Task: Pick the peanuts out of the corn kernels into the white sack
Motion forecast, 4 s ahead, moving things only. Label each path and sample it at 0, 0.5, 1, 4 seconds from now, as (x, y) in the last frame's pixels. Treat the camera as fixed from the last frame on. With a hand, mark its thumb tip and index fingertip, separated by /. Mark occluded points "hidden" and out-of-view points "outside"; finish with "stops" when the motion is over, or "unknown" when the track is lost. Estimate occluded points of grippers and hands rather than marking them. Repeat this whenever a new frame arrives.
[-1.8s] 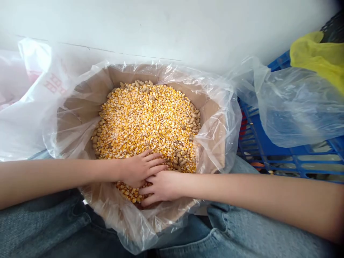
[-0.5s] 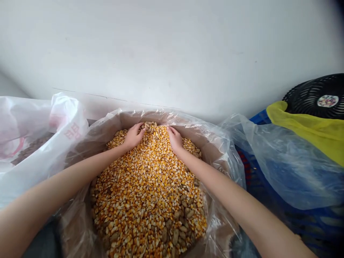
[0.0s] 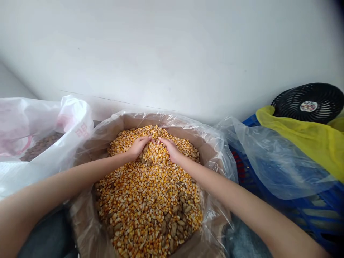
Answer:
left hand: (152, 137)/(154, 143) (146, 139)/(148, 143) (137, 134)/(136, 127) (148, 149)/(150, 152)
right hand: (160, 138)/(158, 142) (161, 152)/(157, 152) (148, 130)/(146, 128) unknown

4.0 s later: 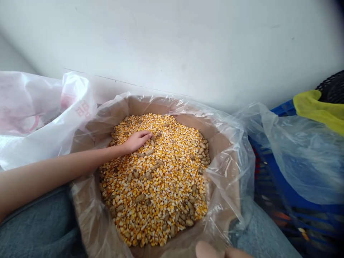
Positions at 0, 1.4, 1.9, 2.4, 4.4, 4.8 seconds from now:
left hand: (152, 134)/(154, 138) (153, 135)/(153, 137) (153, 135)/(153, 136) (153, 135)/(154, 137) (140, 126)/(143, 128) (135, 125)/(131, 122)

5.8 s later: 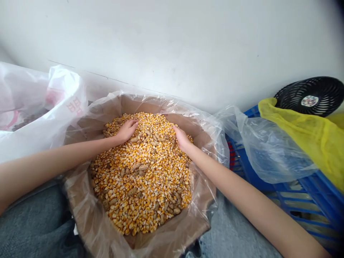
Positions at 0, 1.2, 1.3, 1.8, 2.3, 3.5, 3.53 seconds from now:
left hand: (138, 124)/(139, 122) (148, 142)/(149, 138) (148, 142)/(148, 138) (138, 125)/(140, 124) (148, 144)/(141, 141) (142, 145)/(134, 143) (141, 146)/(134, 144)

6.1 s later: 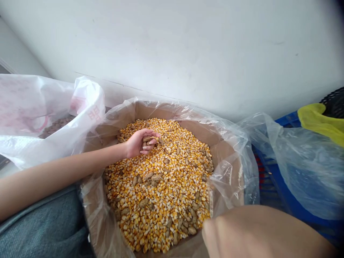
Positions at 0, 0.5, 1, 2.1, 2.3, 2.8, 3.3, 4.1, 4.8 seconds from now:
handful of peanuts: (148, 143) (149, 143) (148, 144) hidden hidden (149, 159) (147, 141) (149, 140) (139, 128)
handful of peanuts: hidden hidden hidden hidden hidden (184, 156) (185, 158) (172, 159) (185, 155)
left hand: (153, 133)/(159, 137) (153, 133)/(159, 137) (155, 137)/(158, 140) (153, 185)/(145, 180) (150, 181)/(144, 179) (155, 160)/(157, 164) (156, 133)/(156, 141) (155, 144)/(154, 141) (141, 115)/(142, 126)

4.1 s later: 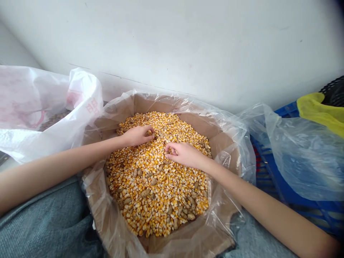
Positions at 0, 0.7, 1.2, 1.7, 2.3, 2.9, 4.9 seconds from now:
handful of peanuts: (149, 133) (138, 120) hidden hidden hidden (141, 128) hidden
handful of peanuts: (171, 150) (185, 146) hidden hidden hidden (183, 149) hidden
left hand: (155, 137)/(153, 134) (140, 107)/(142, 118) (153, 126)/(151, 130) (152, 138)/(148, 135) (154, 134)/(151, 136) (149, 121)/(144, 127) (147, 178)/(148, 184)
right hand: (167, 156)/(168, 154) (180, 133)/(183, 144) (170, 149)/(167, 150) (164, 164)/(165, 158) (166, 164)/(165, 160) (175, 139)/(178, 146) (164, 171)/(161, 171)

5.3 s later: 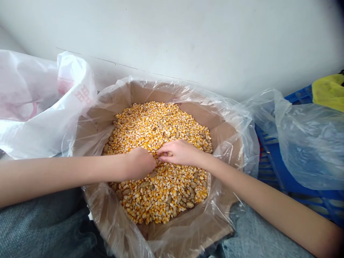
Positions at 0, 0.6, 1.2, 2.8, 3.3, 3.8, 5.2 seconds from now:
handful of peanuts: hidden (141, 125) (139, 127) (139, 113) hidden hidden hidden
handful of peanuts: hidden (181, 138) (183, 136) (176, 133) (184, 137) (182, 139) (18, 100)
left hand: (149, 169)/(147, 175) (148, 118)/(150, 121) (148, 112)/(146, 120) (150, 114)/(149, 114) unknown
right hand: (161, 159)/(158, 158) (176, 127)/(174, 133) (180, 124)/(176, 127) (169, 133)/(168, 132) (173, 126)/(174, 129) (172, 129)/(172, 130) outside/(18, 39)

